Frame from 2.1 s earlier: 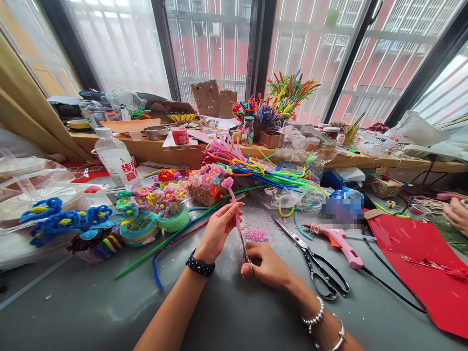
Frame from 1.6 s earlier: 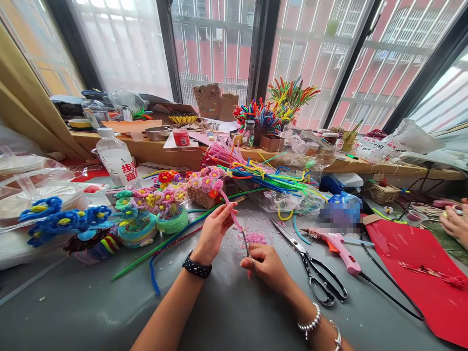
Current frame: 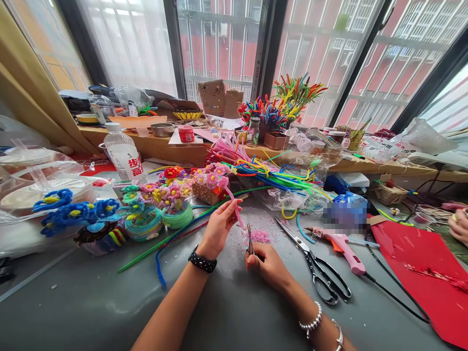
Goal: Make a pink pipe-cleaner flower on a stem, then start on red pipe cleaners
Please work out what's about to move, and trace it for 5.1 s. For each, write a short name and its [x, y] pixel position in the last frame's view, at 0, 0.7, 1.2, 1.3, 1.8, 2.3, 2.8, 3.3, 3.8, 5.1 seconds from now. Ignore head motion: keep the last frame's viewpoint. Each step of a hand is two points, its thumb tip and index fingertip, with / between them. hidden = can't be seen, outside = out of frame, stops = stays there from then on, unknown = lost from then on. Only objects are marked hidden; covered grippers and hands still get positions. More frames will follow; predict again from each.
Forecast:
pink pipe-cleaner flower with stem: [233, 200] [234, 200] [242, 202] [242, 202] [235, 202] [243, 203] [238, 202] [246, 204] [260, 205] [264, 210]
small scissors: [250, 243] [248, 244] [248, 249] [249, 248] [250, 244] [249, 248] [251, 244] [251, 248] [260, 240] [262, 241]
left hand: [238, 203]/[240, 201] [239, 205]/[241, 203] [246, 208]/[250, 207] [247, 209]/[250, 208] [238, 204]/[242, 202] [246, 209]/[250, 207] [241, 206]/[244, 206] [248, 211]/[252, 213] [253, 212]/[251, 218] [262, 226]/[258, 239]
right hand: [248, 258]/[253, 271] [239, 254]/[256, 268] [246, 261]/[249, 270] [245, 260]/[250, 271] [240, 253]/[255, 269] [243, 260]/[253, 271] [245, 255]/[256, 269] [240, 262]/[258, 269] [247, 245]/[266, 260] [258, 244]/[257, 261]

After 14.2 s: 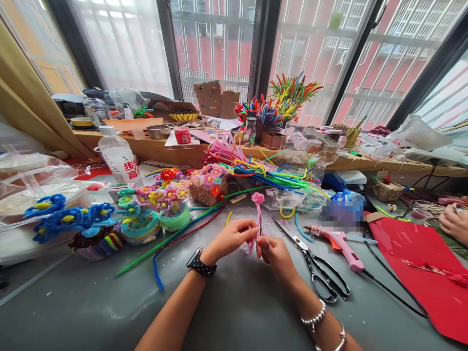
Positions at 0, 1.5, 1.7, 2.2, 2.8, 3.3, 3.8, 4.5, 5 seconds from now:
pink pipe-cleaner flower with stem: [259, 219] [258, 222] [259, 222] [259, 223] [259, 223] [260, 224] [259, 224] [258, 223] [249, 211]
left hand: [260, 230]/[256, 240] [258, 228]/[256, 237] [259, 229]/[256, 238] [259, 230]/[256, 240] [260, 230]/[258, 239] [260, 230]/[257, 239] [260, 231]/[257, 240] [259, 229]/[256, 238] [252, 216]/[253, 221]
right hand: [260, 237]/[260, 259] [266, 238]/[258, 261] [263, 239]/[257, 260] [262, 240]/[261, 260] [265, 236]/[267, 256] [261, 239]/[263, 259] [260, 239]/[264, 258] [258, 236]/[265, 256] [251, 242]/[256, 255]

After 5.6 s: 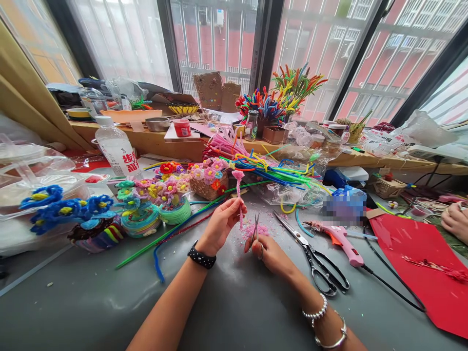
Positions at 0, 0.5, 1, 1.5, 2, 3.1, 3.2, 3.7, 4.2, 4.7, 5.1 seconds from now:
small scissors: [256, 233] [246, 242] [249, 240] [249, 242] [248, 241] [247, 242] [246, 242] [247, 240] stops
right hand: [253, 243]/[248, 256] [242, 256]/[245, 266] [238, 247]/[254, 264] [242, 250]/[250, 265] [242, 249]/[250, 265] [237, 250]/[248, 267] [239, 251]/[247, 268] [240, 247]/[248, 266] [240, 245]/[250, 265] [249, 249]/[243, 265] [243, 247]/[252, 263]

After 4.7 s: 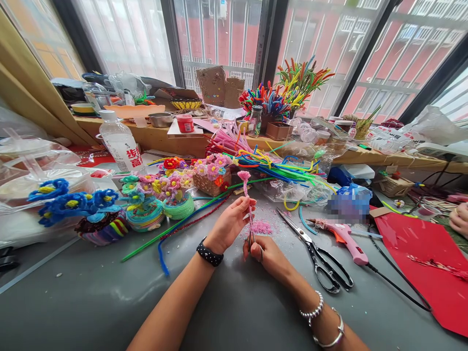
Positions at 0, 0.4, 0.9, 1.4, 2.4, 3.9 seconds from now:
pink pipe-cleaner flower with stem: [247, 198] [246, 197] [241, 198] [238, 196] [244, 197] [265, 200]
small scissors: [252, 238] [254, 235] [251, 237] [254, 233] [254, 235] [265, 226]
left hand: [249, 201]/[251, 203] [247, 199]/[250, 201] [241, 196]/[242, 196] [240, 195]/[242, 197] [244, 198]/[248, 197] [265, 216]/[263, 224]
right hand: [253, 246]/[246, 261] [247, 243]/[254, 259] [246, 245]/[253, 263] [254, 240]/[252, 261] [248, 242]/[256, 259] [268, 230]/[264, 248]

